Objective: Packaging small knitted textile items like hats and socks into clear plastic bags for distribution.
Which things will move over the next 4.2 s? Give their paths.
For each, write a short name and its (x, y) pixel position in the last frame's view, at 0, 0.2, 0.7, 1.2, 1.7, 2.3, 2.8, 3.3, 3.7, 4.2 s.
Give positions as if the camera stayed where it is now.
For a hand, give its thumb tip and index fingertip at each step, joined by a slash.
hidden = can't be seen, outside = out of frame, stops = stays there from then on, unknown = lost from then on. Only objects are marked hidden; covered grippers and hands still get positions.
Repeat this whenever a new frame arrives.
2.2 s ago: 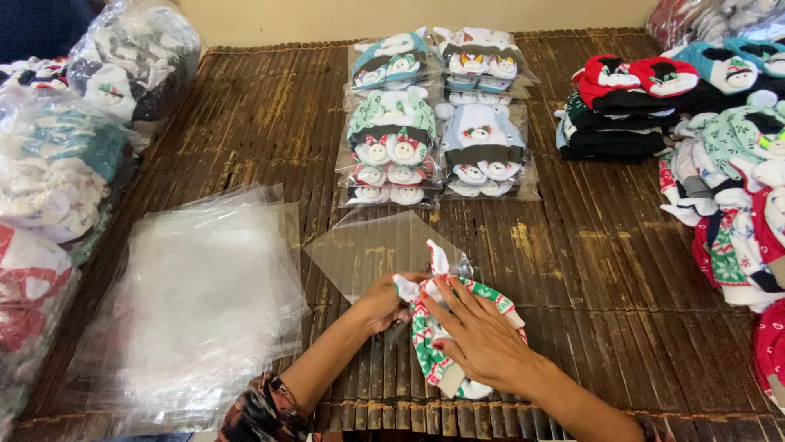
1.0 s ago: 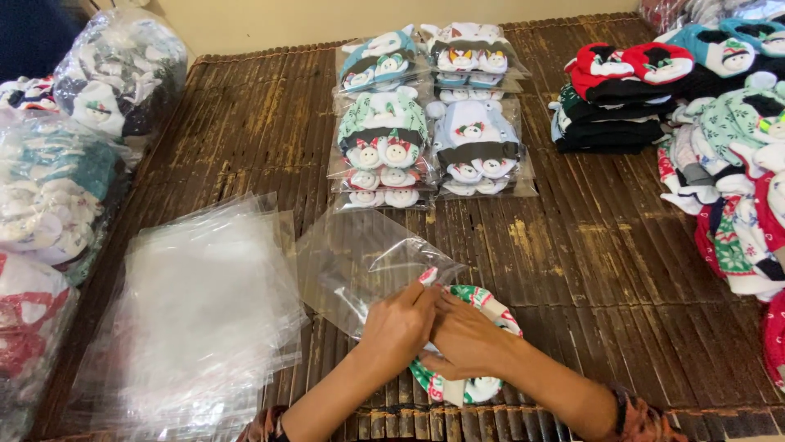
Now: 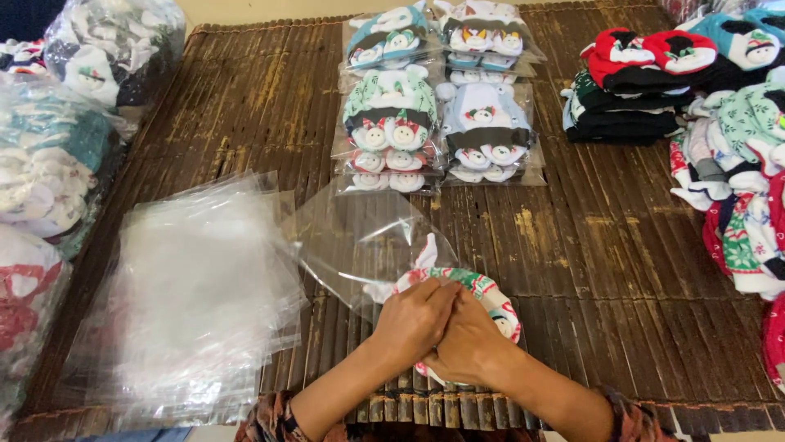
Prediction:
green and red patterned hat with booties: (456, 322) (457, 323) (454, 323) (430, 316) (424, 315) (413, 305) (431, 323) (415, 308) (406, 279) (420, 301)
clear plastic bag: (368, 252) (378, 253) (370, 252) (381, 257) (381, 283) (375, 284) (393, 285) (383, 277) (386, 259) (414, 290)
left hand: (447, 296)/(452, 281) (444, 300)/(450, 281) (457, 318)/(438, 268) (438, 319)/(440, 283) (438, 344)/(465, 311) (451, 337)/(457, 301) (450, 391)/(449, 341) (432, 368)/(437, 340) (413, 339)/(426, 312) (401, 357)/(421, 341)
right hand: (423, 353)/(432, 322) (419, 344)/(435, 331) (516, 306)/(527, 281) (463, 305)/(461, 287) (470, 312)/(473, 287) (470, 309)/(463, 246) (495, 356)/(479, 304) (466, 360)/(448, 292) (456, 303)/(459, 292) (469, 331)/(471, 322)

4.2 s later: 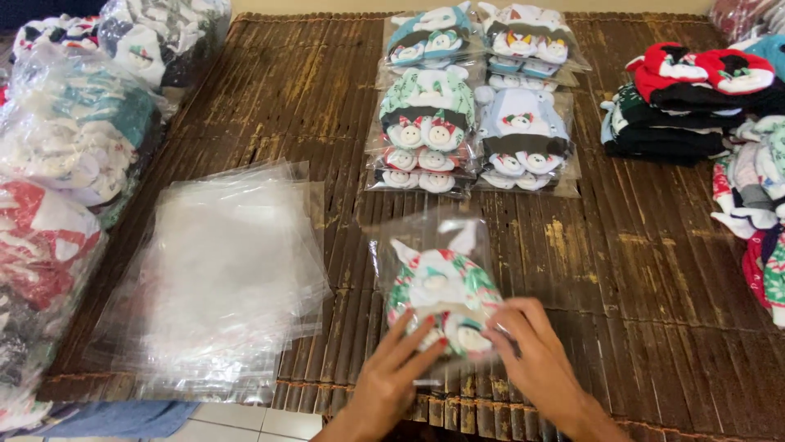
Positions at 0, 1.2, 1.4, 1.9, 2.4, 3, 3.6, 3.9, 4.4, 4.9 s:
green and red patterned hat with booties: (442, 301) (451, 281) (447, 275) (444, 272) (444, 275) (444, 265) (451, 268) (451, 274) (542, 158) (528, 119)
clear plastic bag: (435, 289) (457, 297) (452, 293) (454, 294) (451, 299) (447, 266) (451, 268) (452, 277) (542, 160) (528, 122)
left hand: (418, 355)/(440, 340) (488, 395)/(514, 373) (487, 393)/(509, 372) (393, 341)/(403, 339) (399, 343)/(399, 346) (392, 327)/(396, 324) (394, 320)/(393, 315) (399, 302)/(389, 282) (477, 189)/(478, 166) (490, 141)/(491, 134)
right hand: (489, 335)/(490, 326) (457, 325)/(448, 291) (456, 341)/(450, 304) (587, 334)/(568, 332) (534, 303)/(531, 314) (529, 293)/(521, 298) (534, 313)/(516, 311) (513, 286)/(511, 269) (601, 211)/(605, 182) (566, 144)/(575, 134)

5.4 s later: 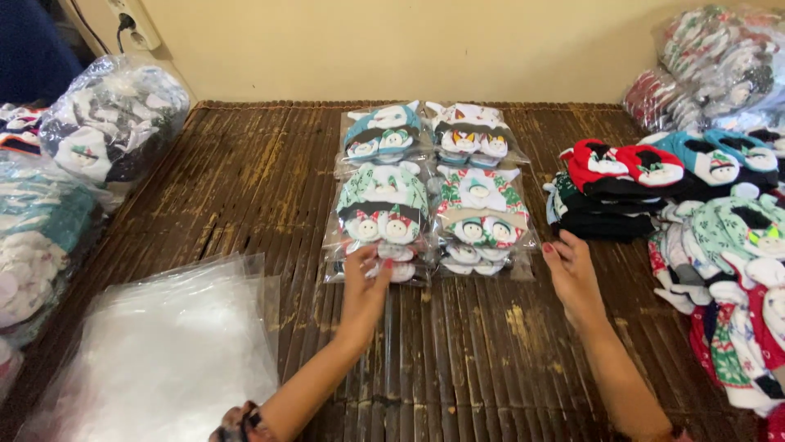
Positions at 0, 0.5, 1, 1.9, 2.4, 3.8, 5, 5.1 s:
green and red patterned hat with booties: (480, 205) (480, 205) (491, 206) (484, 154) (487, 122) (459, 114) stops
clear plastic bag: (480, 207) (480, 207) (491, 209) (484, 156) (487, 124) (458, 116) stops
stack of bagged hat sets with mint green top: (380, 222) (380, 222) (390, 213) (397, 162) (411, 128) (381, 118) stops
stack of bagged hat sets with pale blue hat: (478, 246) (478, 246) (492, 256) (480, 187) (481, 149) (455, 145) stops
stack of bagged hat sets with teal top: (381, 135) (381, 135) (381, 135) (402, 97) (415, 75) (382, 67) stops
stack of bagged hat sets with white top: (471, 135) (471, 135) (471, 135) (478, 100) (482, 75) (455, 72) stops
pile of dark green and black hats: (606, 211) (606, 211) (606, 211) (606, 211) (606, 211) (605, 184) (615, 358) (615, 358)
red and white hat with black brim: (618, 179) (618, 179) (618, 179) (618, 179) (618, 179) (603, 154) (632, 338) (632, 338)
red bootie with white face: (597, 161) (597, 161) (597, 161) (597, 161) (597, 161) (583, 140) (598, 310) (598, 310)
red bootie with white face: (651, 166) (651, 166) (651, 166) (651, 166) (651, 166) (633, 138) (685, 322) (685, 322)
left hand: (391, 260)/(377, 246) (371, 264)/(359, 274) (392, 235)/(367, 268) (403, 189)/(377, 211) (412, 155)/(390, 176) (420, 264)/(425, 260) (452, 362)/(462, 354) (450, 367)/(462, 357)
right hand: (545, 241)/(561, 234) (526, 256)/(520, 277) (493, 231)/(513, 260) (485, 181)/(503, 207) (486, 147)/(502, 169) (551, 194)/(552, 180) (593, 406)/(557, 366) (621, 397)/(611, 328)

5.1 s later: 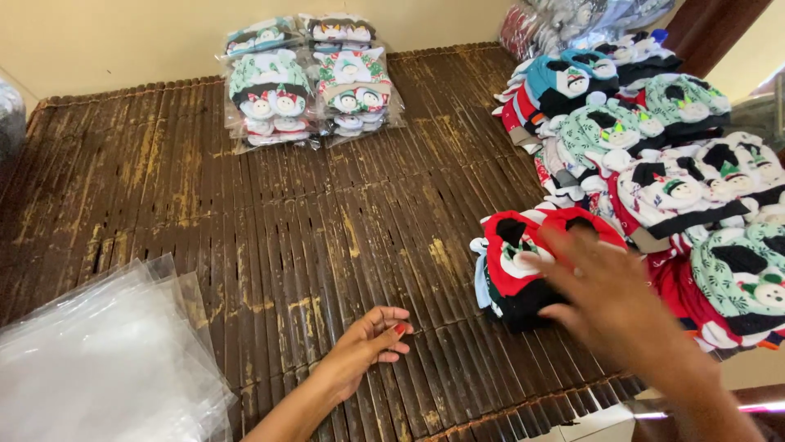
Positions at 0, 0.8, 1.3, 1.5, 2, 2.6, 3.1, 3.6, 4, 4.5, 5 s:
red and white hat with black brim: (540, 264) (487, 185) (346, 283) (354, 281) (354, 281) (349, 277) (365, 268) (348, 267) (356, 271) (356, 269) (355, 279)
red bootie with white face: (515, 243) (389, 266) (325, 278) (331, 278) (329, 282) (348, 272) (403, 253) (361, 306) (348, 321) (339, 318) (347, 330)
red bootie with white face: (581, 231) (437, 264) (369, 279) (377, 280) (430, 261) stops
left hand: (400, 330)/(409, 318) (341, 295)/(359, 290) (317, 281)/(304, 267) (335, 293)/(321, 278) (327, 290)/(313, 278) (339, 290)/(324, 275) (343, 296)/(337, 293) (344, 296)/(343, 281) (337, 295)/(340, 285) (338, 291)/(329, 269) (318, 288)/(323, 269)
right hand: (547, 312)/(528, 255) (527, 168)/(517, 150) (390, 271)/(380, 260) (390, 282)/(397, 264) (446, 260)/(442, 232) (382, 287)/(368, 274) (406, 252)/(408, 236) (377, 318)/(366, 294) (372, 338)/(363, 313) (366, 328)/(353, 312) (375, 342)/(361, 326)

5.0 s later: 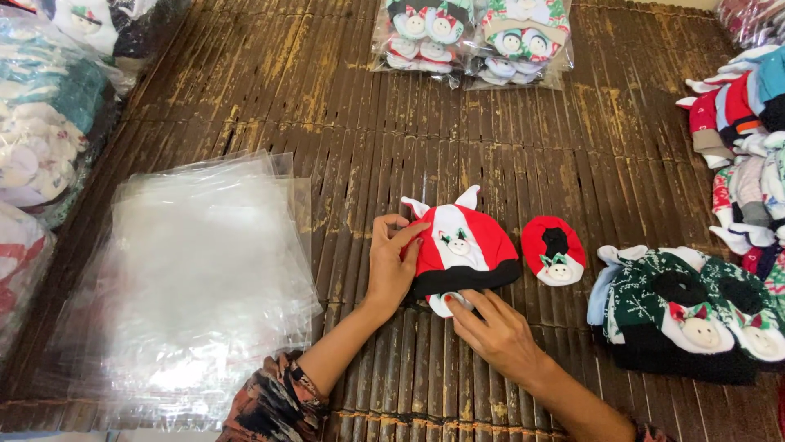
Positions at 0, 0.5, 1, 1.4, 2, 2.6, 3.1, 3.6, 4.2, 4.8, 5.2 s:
red bootie with white face: (553, 250) (553, 250) (553, 250) (559, 247) (544, 266) (486, 278) (494, 293) stops
left hand: (417, 245)/(429, 228) (416, 246)/(430, 239) (407, 246)/(422, 232) (453, 252)/(447, 256) (459, 292)/(465, 268) (477, 263)/(476, 261) (446, 288)/(467, 267) (442, 295)/(474, 261) (503, 241)/(514, 229) (488, 231)/(493, 225) (475, 242)/(483, 234)
right hand: (459, 317)/(452, 298) (453, 322)/(445, 299) (452, 326)/(442, 303) (560, 297)/(550, 250) (554, 287)/(554, 260) (475, 308)/(460, 290) (492, 310)/(500, 292) (499, 306)/(494, 293) (520, 282)/(525, 273) (514, 293)/(516, 287) (514, 279)/(512, 259)

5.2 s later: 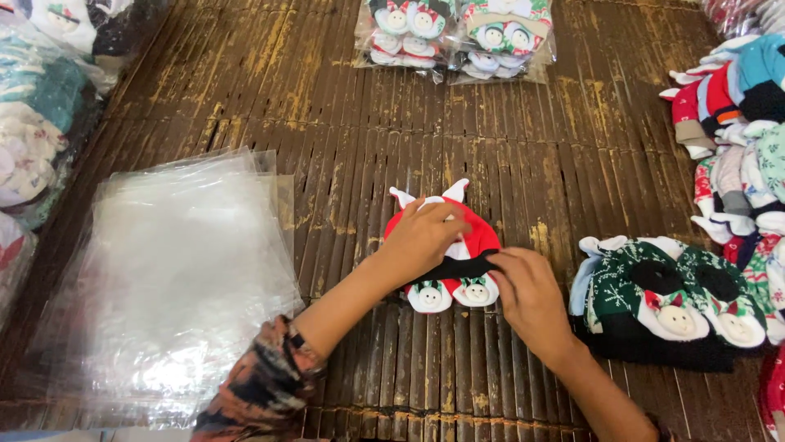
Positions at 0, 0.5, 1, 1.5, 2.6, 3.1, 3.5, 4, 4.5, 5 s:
clear plastic bag: (190, 276) (190, 276) (196, 294) (380, 282) (406, 228) (412, 214) (402, 221) (401, 221) (390, 216) (394, 201)
red and white hat with black brim: (443, 241) (443, 244) (443, 244) (443, 244) (443, 244) (445, 252) (526, 349) (456, 317) stops
red bootie with white face: (429, 296) (429, 296) (429, 296) (429, 296) (429, 296) (415, 310) (517, 427) (460, 386) (464, 390) (450, 381)
red bootie with white face: (476, 290) (476, 290) (476, 290) (476, 290) (476, 290) (465, 302) (579, 406) (500, 359) (499, 370) (488, 368)
left hand: (455, 239)/(462, 232) (335, 274)/(335, 263) (232, 272)/(228, 272) (444, 327)/(430, 282) (398, 261)/(404, 261) (396, 222)/(399, 220) (407, 284)/(429, 269) (421, 273)/(435, 268) (418, 258)/(432, 247) (447, 276)/(457, 260)
right hand: (493, 276)/(490, 256) (510, 287)/(505, 274) (484, 302)/(472, 287) (459, 313)/(448, 310) (507, 262)/(500, 259) (468, 259)/(479, 250) (570, 348)/(558, 298) (486, 310)/(484, 266) (440, 315)/(430, 275) (428, 318)/(427, 295)

